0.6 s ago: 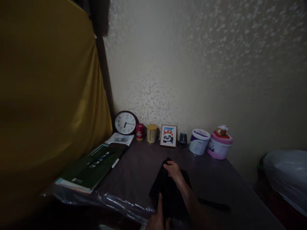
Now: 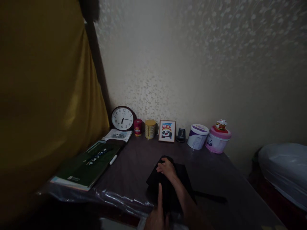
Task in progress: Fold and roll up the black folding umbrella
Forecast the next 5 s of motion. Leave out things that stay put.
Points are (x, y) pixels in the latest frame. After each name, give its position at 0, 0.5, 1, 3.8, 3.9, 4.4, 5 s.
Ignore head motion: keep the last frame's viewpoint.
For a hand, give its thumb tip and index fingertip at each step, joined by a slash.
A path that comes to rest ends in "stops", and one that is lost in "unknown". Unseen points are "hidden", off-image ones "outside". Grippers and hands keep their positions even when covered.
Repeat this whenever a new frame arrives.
right hand: (159, 164)/(160, 159) (163, 177)/(159, 177) (166, 157)/(163, 154) unknown

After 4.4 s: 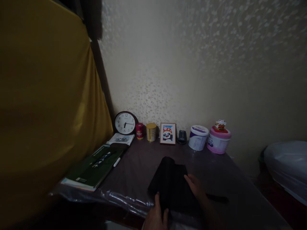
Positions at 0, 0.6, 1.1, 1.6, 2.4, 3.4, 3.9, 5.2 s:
left hand: (163, 209)/(157, 193) (163, 210)/(157, 193) (163, 211)/(155, 189) (163, 212)/(163, 188) (162, 209)/(158, 192) (161, 211)/(155, 194) (164, 187)/(165, 179) (165, 197)/(161, 181)
right hand: (184, 174)/(183, 180) (167, 162)/(167, 160) (161, 165)/(163, 162) (159, 167)/(160, 163) (167, 180)/(163, 178) (158, 190)/(152, 185) (154, 207)/(148, 199) (184, 176)/(183, 183)

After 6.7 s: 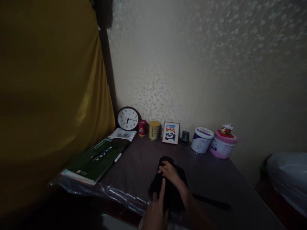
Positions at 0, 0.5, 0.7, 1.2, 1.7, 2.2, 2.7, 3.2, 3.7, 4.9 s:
left hand: (164, 211)/(162, 181) (160, 211)/(161, 184) (161, 211)/(160, 185) (161, 209)/(157, 187) (162, 208)/(158, 186) (163, 208)/(158, 186) (163, 210)/(157, 186) stops
right hand: (161, 167)/(160, 162) (167, 178)/(162, 177) (166, 172)/(162, 168) (161, 173)/(157, 171) (190, 184)/(187, 180) (187, 175)/(184, 177) (179, 168)/(177, 167) (168, 162)/(168, 159) (166, 171)/(163, 166) (167, 167)/(163, 164)

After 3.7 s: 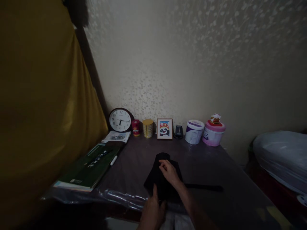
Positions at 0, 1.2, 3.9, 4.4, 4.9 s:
left hand: (162, 202)/(154, 184) (161, 200)/(153, 183) (163, 196)/(157, 190) (163, 198)/(157, 189) (163, 198)/(158, 190)
right hand: (162, 166)/(159, 162) (162, 162)/(158, 159) (189, 173)/(186, 177) (178, 164)/(177, 164) (160, 161)/(161, 158)

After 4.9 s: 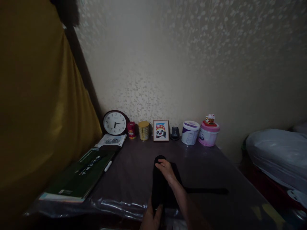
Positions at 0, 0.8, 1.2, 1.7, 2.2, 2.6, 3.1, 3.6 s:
left hand: (160, 204)/(156, 195) (163, 213)/(150, 188) (160, 214)/(156, 186) (160, 213)/(152, 189) stops
right hand: (157, 164)/(157, 161) (154, 167)/(154, 163) (152, 169)/(151, 165) (158, 174)/(153, 173) (154, 167)/(152, 165) (175, 180)/(170, 177) (180, 173)/(178, 172) (176, 172)/(171, 169)

